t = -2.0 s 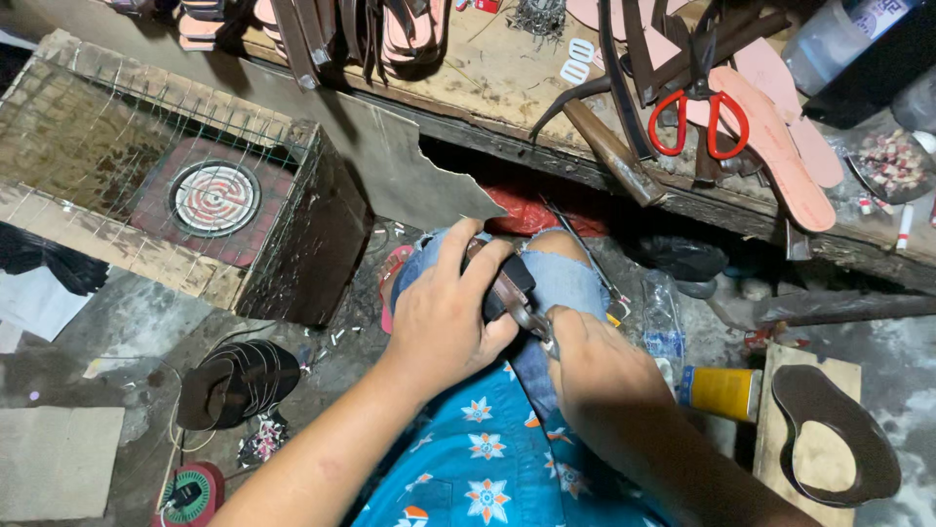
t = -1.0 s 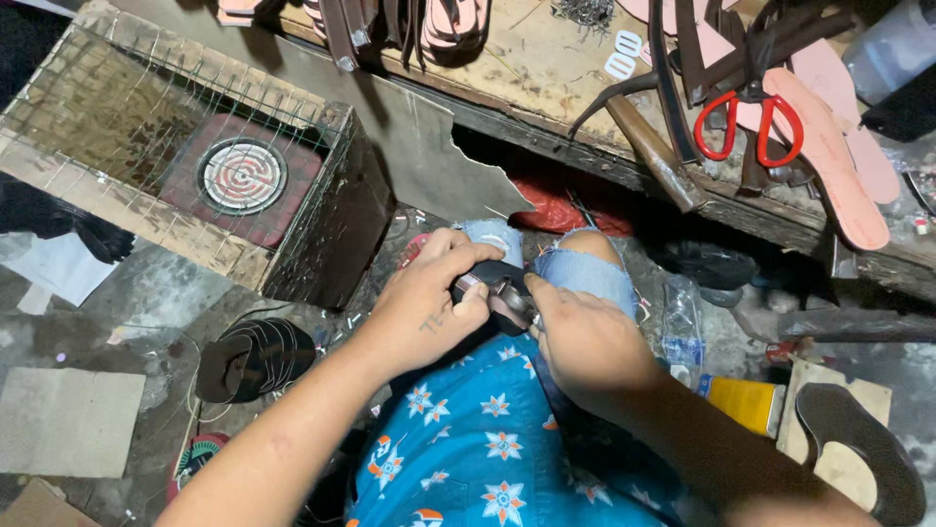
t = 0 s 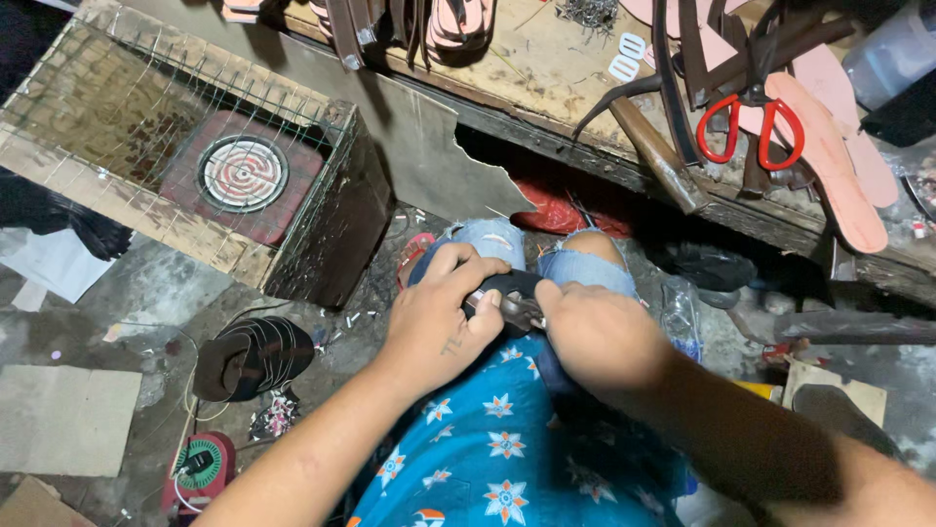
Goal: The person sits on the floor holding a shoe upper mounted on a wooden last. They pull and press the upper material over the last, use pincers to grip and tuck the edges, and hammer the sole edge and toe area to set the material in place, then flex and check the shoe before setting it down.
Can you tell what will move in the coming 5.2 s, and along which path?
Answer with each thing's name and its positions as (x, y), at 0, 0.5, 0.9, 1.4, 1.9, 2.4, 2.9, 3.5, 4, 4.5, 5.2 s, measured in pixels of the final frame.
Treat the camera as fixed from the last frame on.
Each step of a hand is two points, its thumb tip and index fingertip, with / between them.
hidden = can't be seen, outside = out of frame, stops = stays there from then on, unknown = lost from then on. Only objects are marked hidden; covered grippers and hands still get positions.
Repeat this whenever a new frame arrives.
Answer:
black shoe on a wooden last: (494, 285) (500, 288) (498, 290) (496, 293) (492, 292) (493, 295) (496, 296) (493, 291) (544, 300) (551, 302) (556, 284)
metal pincers: (532, 315) (524, 320) (519, 320) (519, 326) (509, 332) (514, 330) (510, 337) (505, 337) (571, 383) (639, 431) hidden
wooden-handled cobbler's hammer: (642, 135) (642, 135) (642, 135) (642, 135) (642, 135) (642, 135) (642, 135) (642, 135) (642, 135) (641, 134) (685, 290)
left hand: (495, 298)/(505, 271) (489, 301)/(490, 279) (481, 308)/(480, 284) (480, 313)/(474, 286) (477, 311)/(468, 286) (476, 312)/(461, 285) (474, 314)/(461, 281) (456, 290)/(452, 269) (478, 292)/(482, 283) (492, 302)/(493, 285) (504, 321)/(497, 252)
right hand: (554, 335)/(560, 311) (542, 331)/(553, 320) (533, 341)/(542, 322) (508, 355)/(525, 332) (502, 350)/(523, 326) (499, 354)/(518, 336) (493, 361)/(509, 355) (494, 362)/(513, 340) (637, 390)/(639, 342) (642, 196)/(671, 140) (608, 331)/(611, 305)

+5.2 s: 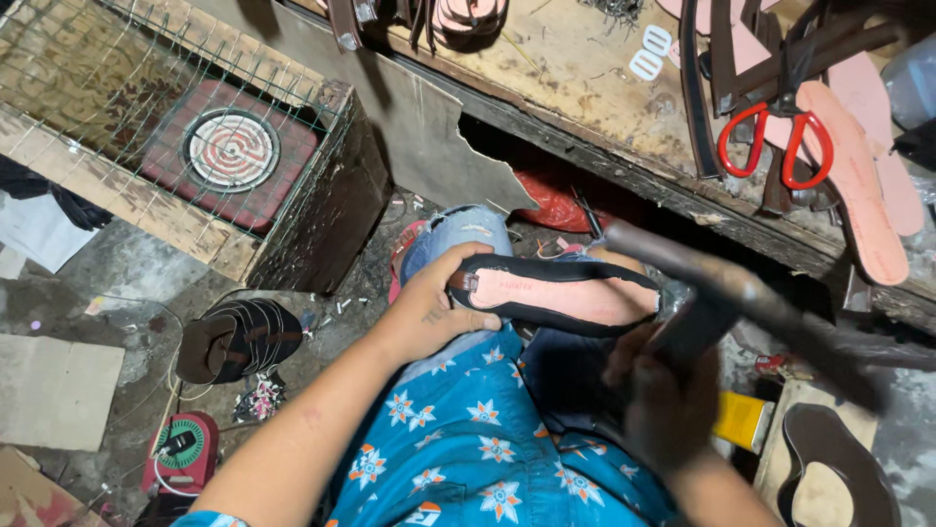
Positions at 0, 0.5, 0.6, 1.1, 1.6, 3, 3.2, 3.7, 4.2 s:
black shoe on a wooden last: (556, 293) (556, 296) (551, 294) (556, 304) (481, 310) (573, 338) (575, 342) stops
wooden-handled cobbler's hammer: (696, 325) (560, 308) (579, 306) (642, 224) (652, 129) stops
left hand: (499, 329)/(496, 255) (496, 329)/(493, 257) (494, 328)/(493, 254) (495, 338)/(497, 265) (443, 254)/(464, 191) (627, 314)/(640, 265) (621, 317)/(634, 268) (629, 314)/(647, 277) (635, 313)/(649, 290)
right hand: (607, 351)/(612, 323) (567, 357)/(582, 336) (587, 360)/(592, 330) (625, 251)/(651, 215) (643, 198)/(672, 152) (657, 353)/(660, 324) (652, 348)/(654, 339) (656, 344)/(659, 340) (630, 353)/(650, 347)

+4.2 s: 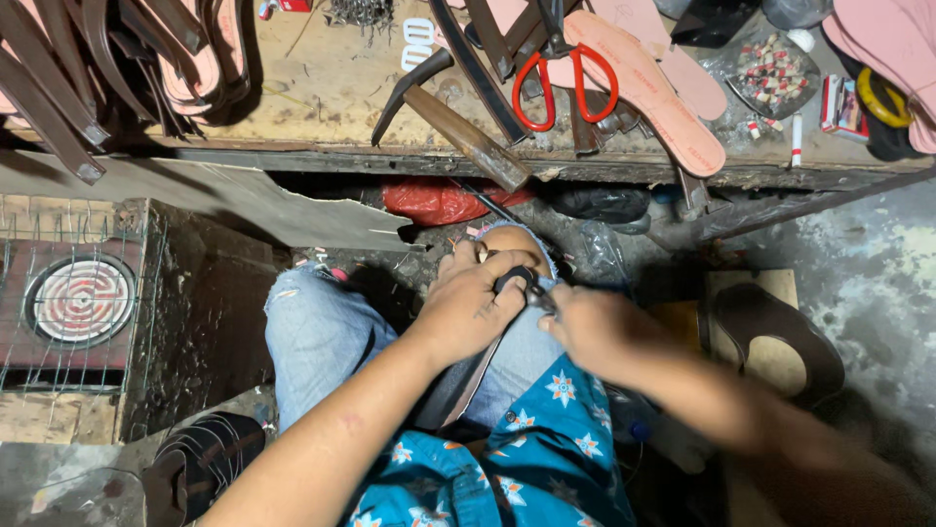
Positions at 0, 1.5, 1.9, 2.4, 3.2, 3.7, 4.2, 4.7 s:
black shoe on a wooden last: (477, 348) (441, 383) (418, 380) (412, 387) (492, 324) (475, 293) (436, 284) (412, 308)
metal pincers: (544, 300) (522, 364) (487, 370) (484, 383) (544, 432) stops
wooden-handled cobbler's hammer: (445, 120) (445, 120) (445, 120) (445, 120) (451, 122) (558, 154) (670, 284) (594, 314)
left hand: (522, 291)/(528, 262) (451, 396)/(456, 346) (437, 388)/(434, 346) (431, 392)/(426, 353) (489, 360)/(520, 287) (509, 312)/(484, 248) (487, 311)/(491, 220) (472, 334)/(464, 268)
right hand: (546, 323)/(563, 307) (536, 399)/(520, 374) (531, 380)/(530, 367) (486, 408)/(496, 366) (502, 182)/(521, 129) (562, 209)/(563, 168) (645, 304)/(640, 284) (579, 338)/(596, 341)

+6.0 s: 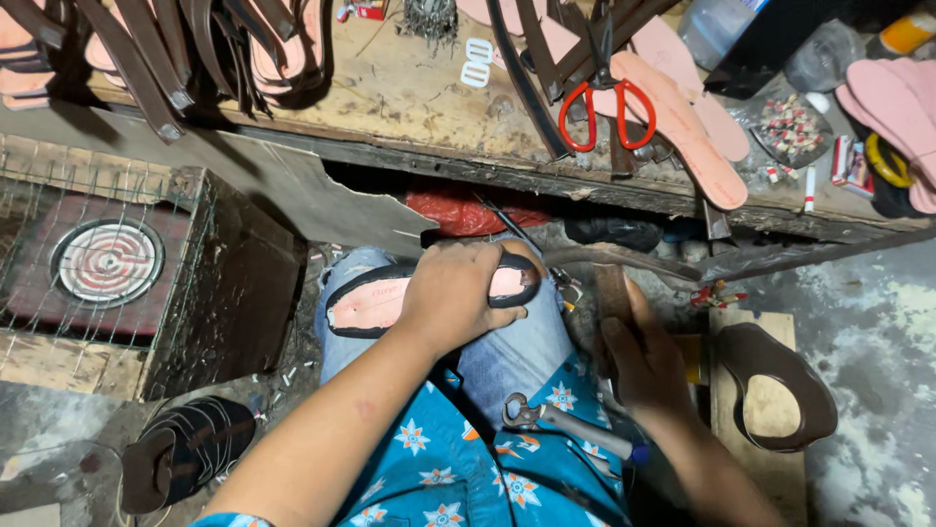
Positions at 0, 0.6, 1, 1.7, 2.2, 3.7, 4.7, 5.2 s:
black shoe on a wooden last: (433, 293) (430, 293) (426, 292) (422, 302) (412, 312) (381, 366) (458, 293) (455, 308)
wooden-handled cobbler's hammer: (613, 300) (638, 273) (619, 334) (511, 451) (544, 391) (426, 328) (539, 295) (517, 306)
left hand: (522, 322)/(500, 262) (518, 317)/(493, 264) (516, 317)/(493, 266) (459, 333)/(412, 246) (452, 350)/(403, 267) (347, 257)/(381, 271) (362, 252)/(385, 257) (421, 306)/(395, 293)
right hand: (605, 323)/(615, 278) (612, 308)/(615, 259) (597, 356)/(590, 337) (550, 371)/(530, 285) (562, 385)/(546, 316) (487, 350)/(480, 279) (471, 348)/(479, 332) (555, 323)/(559, 270)

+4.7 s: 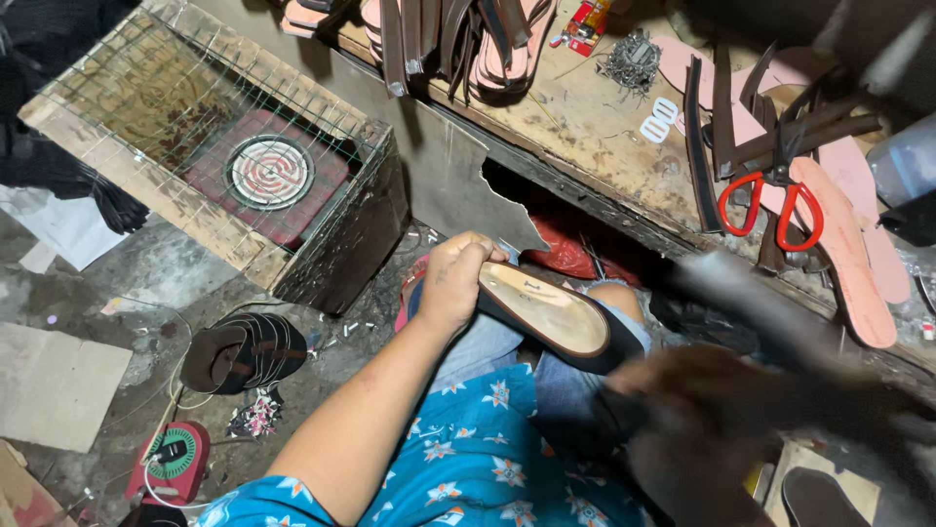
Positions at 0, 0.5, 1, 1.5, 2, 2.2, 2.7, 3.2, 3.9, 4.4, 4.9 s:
black shoe on a wooden last: (553, 316) (554, 328) (561, 319) (557, 328) (559, 307) (558, 306) (562, 322) (560, 323) (555, 292) (559, 333) (541, 349)
wooden-handled cobbler's hammer: (753, 337) (654, 351) (646, 366) (641, 321) (653, 386) (646, 391) (653, 366) (683, 367) (651, 374) (708, 375) (663, 362)
left hand: (483, 246)/(500, 258) (525, 314)/(505, 292) (538, 326)/(500, 295) (530, 338)/(493, 304) (542, 297)/(505, 272) (538, 301)/(501, 278) (529, 341)/(531, 291) (529, 339)/(526, 296) (565, 260)/(516, 251) (515, 379)/(537, 291) (492, 372)/(540, 326)
right hand: (567, 369)/(578, 358) (646, 382)/(666, 334) (638, 396)/(657, 356) (640, 353)/(649, 307) (631, 397)/(630, 355) (624, 405)/(620, 361) (655, 387)/(672, 360) (679, 400)/(684, 373) (642, 390)/(643, 358) (699, 404)/(723, 359) (658, 397)/(675, 346)

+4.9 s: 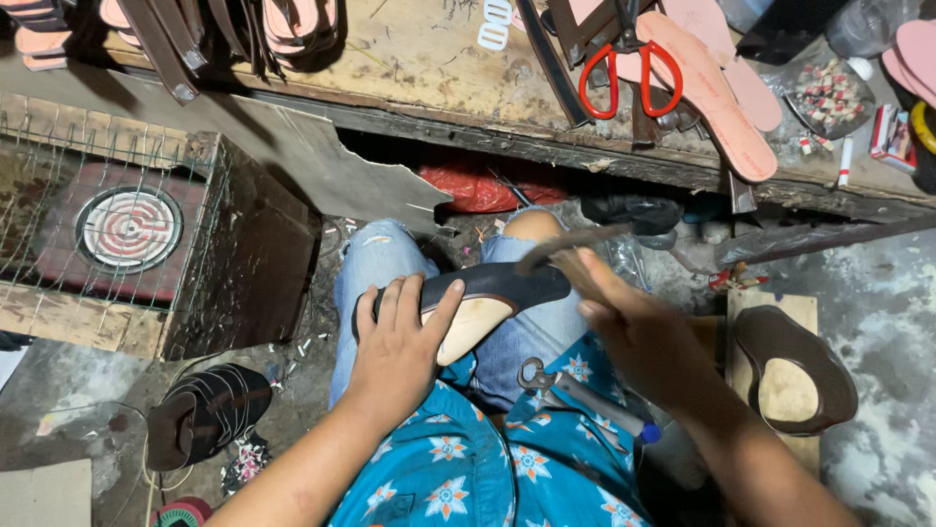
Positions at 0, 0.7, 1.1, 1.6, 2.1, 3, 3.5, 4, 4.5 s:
black shoe on a wooden last: (468, 302) (469, 293) (475, 278) (473, 268) (475, 267) (460, 279) (434, 304) (359, 310) (378, 296)
wooden-handled cobbler's hammer: (579, 271) (630, 312) (587, 275) (570, 289) (615, 270) (632, 288) (571, 292) (557, 272) (469, 276)
left hand: (431, 341)/(457, 281) (427, 337)/(450, 275) (449, 323)/(452, 244) (446, 307)/(448, 240) (442, 303)/(443, 239) (463, 314)/(461, 221) (443, 340)/(450, 253) (362, 249)/(326, 238) (318, 194)/(351, 194)
right hand: (583, 306)/(587, 250) (625, 338)/(632, 300) (573, 319)/(596, 264) (562, 323)/(570, 275) (610, 309)/(615, 261) (626, 340)/(647, 275) (579, 338)/(587, 262) (554, 318)/(549, 256) (459, 312)/(457, 278)

